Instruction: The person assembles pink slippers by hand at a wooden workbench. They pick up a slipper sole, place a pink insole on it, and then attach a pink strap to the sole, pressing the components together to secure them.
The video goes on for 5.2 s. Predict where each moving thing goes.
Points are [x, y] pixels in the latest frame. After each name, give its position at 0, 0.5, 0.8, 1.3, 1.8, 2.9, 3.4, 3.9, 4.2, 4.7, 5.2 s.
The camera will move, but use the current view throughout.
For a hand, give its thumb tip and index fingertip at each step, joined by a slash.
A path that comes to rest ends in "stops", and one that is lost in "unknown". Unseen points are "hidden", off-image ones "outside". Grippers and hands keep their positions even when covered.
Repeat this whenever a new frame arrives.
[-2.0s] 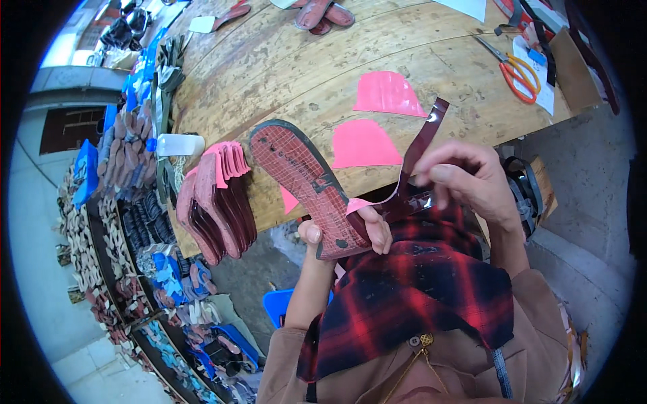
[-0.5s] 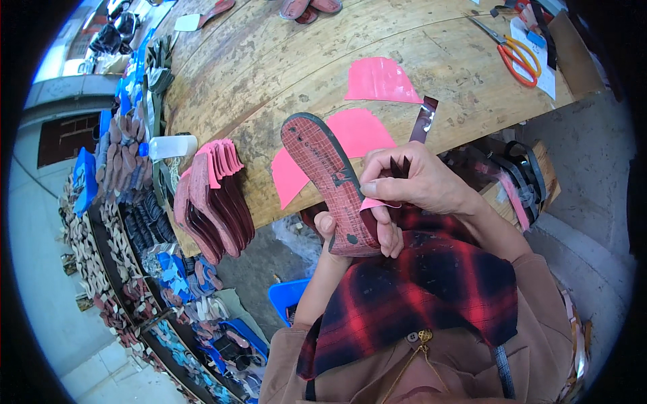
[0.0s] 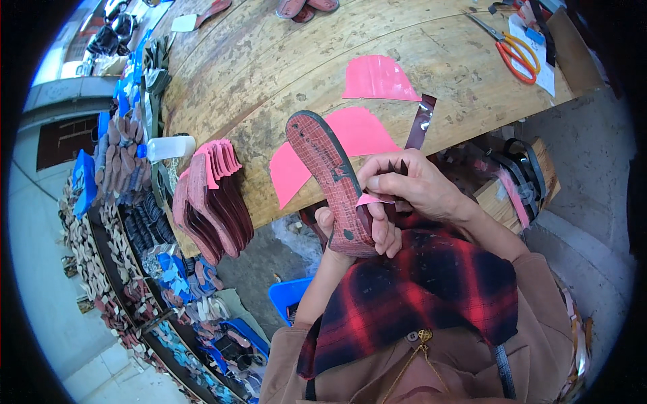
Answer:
red slipper sole with white toe pad: [334, 184] [338, 182] [321, 179] [368, 220] [296, 240] [325, 224] [334, 225] [362, 191] [382, 223] [381, 207] [393, 216]
short maroon and pink strap: [412, 143] [412, 143] [408, 158] [410, 156] [385, 183] [390, 169] [402, 173] [402, 167] [372, 168] [394, 156] [402, 141]
small black thread snips: [397, 169] [398, 171] [436, 166] [433, 192] [407, 209] [398, 201] [394, 217] [406, 178] [411, 155] [418, 158] [429, 119]
left hand: [312, 215]/[373, 214] [321, 217]/[381, 216] [317, 238]/[391, 198] [371, 279]/[406, 199] [303, 290]/[361, 253] [320, 267]/[379, 249] [324, 275]/[383, 246] [378, 229]/[385, 181] [382, 272]/[388, 224] [386, 239]/[384, 192] [399, 250]/[396, 186]
right hand: [370, 182]/[370, 193] [368, 184]/[366, 195] [424, 133]/[408, 139] [411, 192]/[401, 220] [386, 209]/[372, 232] [370, 228]/[362, 228] [369, 234]/[365, 234] [414, 177]/[397, 209] [383, 160]/[373, 168] [418, 177]/[401, 182] [403, 117]/[394, 134]

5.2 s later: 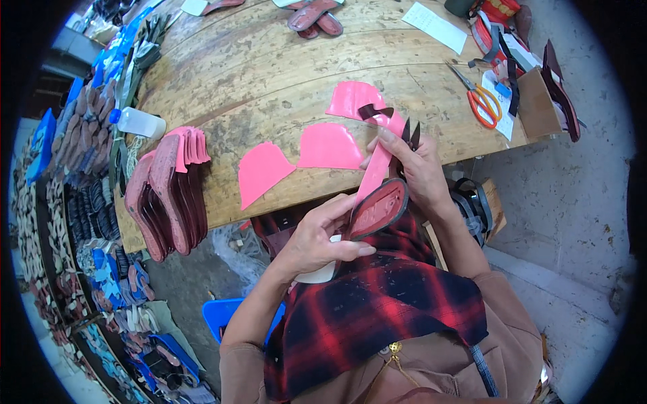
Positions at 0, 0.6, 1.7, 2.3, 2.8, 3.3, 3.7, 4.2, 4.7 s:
red slipper sole with white toe pad: [364, 222] [373, 205] [321, 163] [359, 175] [382, 160] [388, 162] [391, 195] [390, 189] [422, 183]
short maroon and pink strap: [382, 154] [395, 132] [413, 166] [390, 129] [385, 131] [424, 127] [394, 166] [394, 168] [422, 164]
small black thread snips: [409, 138] [446, 130] [450, 177] [420, 152] [426, 132] [427, 143] [428, 158] [429, 175] [459, 158]
left hand: [368, 254]/[368, 195] [367, 194]/[361, 197] [355, 171]/[341, 113] [337, 97]/[336, 87] [327, 111]/[336, 106] [377, 215]/[378, 168] [368, 239]/[374, 183] [369, 225]/[374, 178] [433, 244]/[415, 174]
right hand: [388, 132]/[375, 147] [437, 117]/[417, 131] [429, 161]/[407, 168] [388, 135]/[371, 128] [363, 209]/[403, 131] [413, 138]/[385, 139] [401, 157]/[391, 166] [420, 180]/[396, 160] [440, 147]/[434, 158]

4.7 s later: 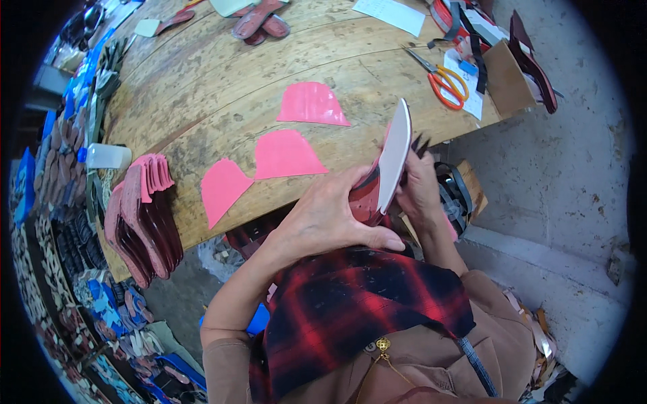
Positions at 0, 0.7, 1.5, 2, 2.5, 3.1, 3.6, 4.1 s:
red slipper sole with white toe pad: [378, 182] [377, 194] [354, 211] [330, 215] [311, 219] [220, 163] [216, 164] [161, 227]
short maroon and pink strap: [376, 162] [383, 157] [350, 191] [309, 193] [288, 204] [209, 171] [198, 158] [161, 196]
small black thread snips: [419, 148] hidden hidden [364, 154] [337, 156] [271, 167] hidden hidden
left hand: [393, 246]/[370, 173] [384, 245]/[378, 161] [364, 249]/[344, 185] [318, 205]/[323, 219] [296, 211]/[299, 192] [171, 155]/[192, 151] [210, 151]/[233, 136] [147, 254]/[188, 205]
right hand: [396, 140]/[392, 152] [405, 149]/[396, 161] [392, 194]/[384, 164] [348, 153]/[332, 160] [321, 157]/[307, 164] [248, 175]/[255, 183] [266, 188]/[273, 185] [258, 241]/[273, 247]

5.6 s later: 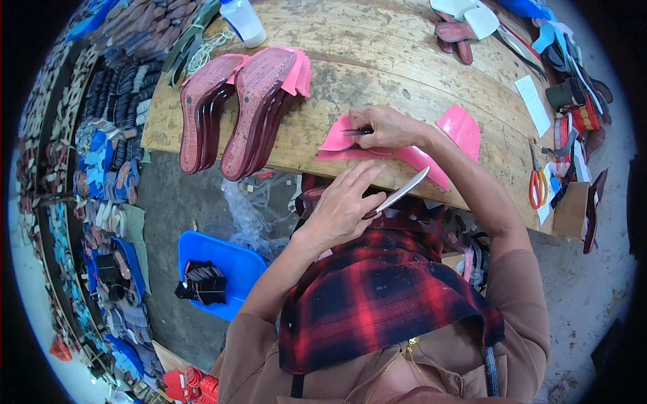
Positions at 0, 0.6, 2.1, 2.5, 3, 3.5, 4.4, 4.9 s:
red slipper sole with white toe pad: [379, 205] [379, 196] [390, 178] [408, 183] [406, 187] [409, 191] [175, 87] [194, 93]
small black thread snips: [359, 131] [354, 138] [461, 167] [457, 172] [462, 176] [465, 183] [473, 194] hidden
pink toe cover piece: [344, 138] [340, 145] [417, 153] [410, 149] [414, 155] [414, 164] [195, 51] [224, 64]
long maroon and pink strap: [390, 215] [390, 215] [390, 215] [390, 215] [390, 215] [390, 215] [390, 215] [366, 217]
left hand: [376, 215]/[383, 196] [373, 218]/[377, 197] [390, 204]/[396, 178] [405, 208]/[411, 196] [401, 207]/[408, 191] [408, 199]/[398, 176] [190, 107]/[172, 97] [251, 191]/[251, 201]
right hand: [362, 143]/[365, 135] [355, 161]/[351, 134] [453, 153]/[439, 158] [454, 161]/[435, 162] [458, 165]/[441, 167] [456, 172]/[447, 176] [475, 180]/[461, 176] [403, 210]/[399, 202]

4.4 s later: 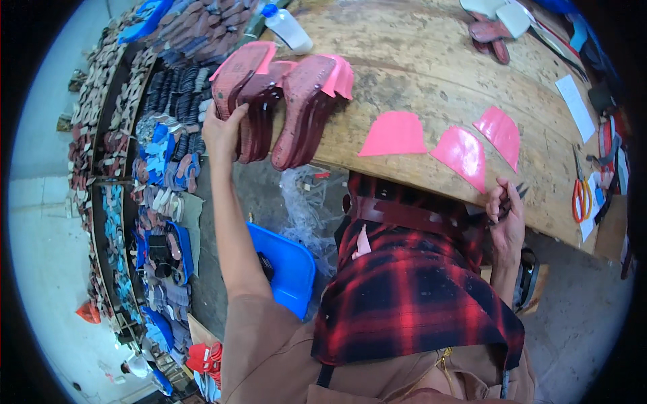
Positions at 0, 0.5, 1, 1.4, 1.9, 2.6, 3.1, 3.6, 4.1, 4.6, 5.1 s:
red slipper sole with white toe pad: [233, 89] [249, 94] stops
small black thread snips: [511, 199] hidden hidden hidden hidden [532, 213] [530, 219] [528, 208] [537, 202] hidden hidden
pink toe cover piece: [248, 59] [274, 71] stops
long maroon and pink strap: [409, 217] [401, 213] [397, 209] [501, 226] [536, 261] [577, 199] [577, 199] [577, 199] [577, 199] [453, 219] [468, 252]
red slipper sole with white toe pad: [498, 28] [498, 28] [498, 28] [498, 28] [498, 28] [498, 28] [498, 28] [504, 29] [478, 53] stops
red slipper sole with white toe pad: outside outside outside outside outside outside outside [410, 10] stops
red slipper sole with white toe pad: [483, 18] [483, 18] [483, 18] [483, 18] [483, 18] [483, 18] [483, 18] [486, 21] [464, 40] stops
red slipper sole with white toe pad: [482, 44] [482, 44] [482, 44] [482, 44] [482, 44] [482, 44] [482, 44] [494, 21] [472, 81] stops
left hand: [245, 106]/[229, 97] [300, 184]/[300, 193] [321, 196]/[328, 196] [381, 206]/[375, 199] [352, 260]/[349, 258] outside [428, 2]/outside [496, 42]/[476, 30] [459, 86]/[444, 63] [346, 189]/[354, 191] [275, 200]/[275, 202]
right hand: [513, 184]/[499, 179] [440, 211]/[438, 204] [454, 216]/[459, 214] [619, 210]/[615, 216] unknown

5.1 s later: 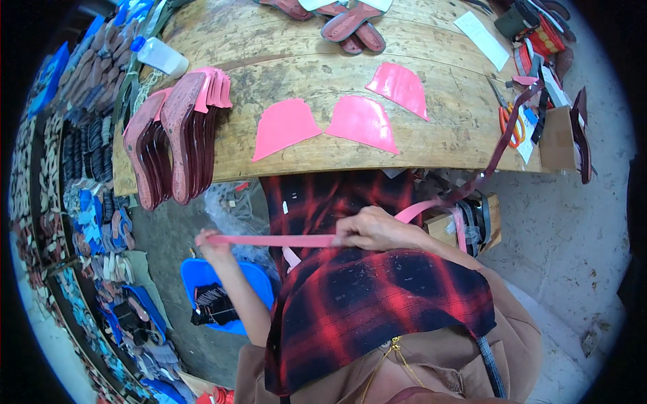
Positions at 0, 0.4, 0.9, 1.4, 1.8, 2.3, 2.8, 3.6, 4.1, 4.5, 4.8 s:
small black thread snips: hidden hidden hidden [514, 143] [492, 137] [442, 113] [421, 124] hidden hidden [471, 170] [473, 166]
long maroon and pink strap: [404, 215] [364, 198] [387, 121] [475, 137] [450, 135] [398, 118] [384, 128] [428, 167] [444, 156] [432, 164] [424, 150]
red slipper sole with white toe pad: [356, 16] [356, 16] [356, 16] [374, 6] [378, 10] [374, 131] [367, 144] [396, 170] [388, 144] [403, 202] [399, 185]
left hand: [200, 230]/[201, 233] [294, 207]/[302, 196] [374, 133]/[381, 98] [382, 17]/[356, 0] [372, 23]/[359, 9] [393, 126]/[396, 126] [388, 142]/[386, 134] [375, 192]/[401, 143] [414, 175]/[403, 172] [383, 242]/[382, 193] [400, 232]/[406, 190]
right hand: [338, 245]/[345, 241] [401, 195]/[398, 181] [428, 145]/[410, 149] [503, 127]/[497, 125] [484, 124]/[475, 123] [422, 105]/[416, 103] [399, 115]/[397, 118] [427, 138]/[417, 134] [421, 159]/[410, 166] [456, 172]/[449, 172] [462, 168]/[438, 165]

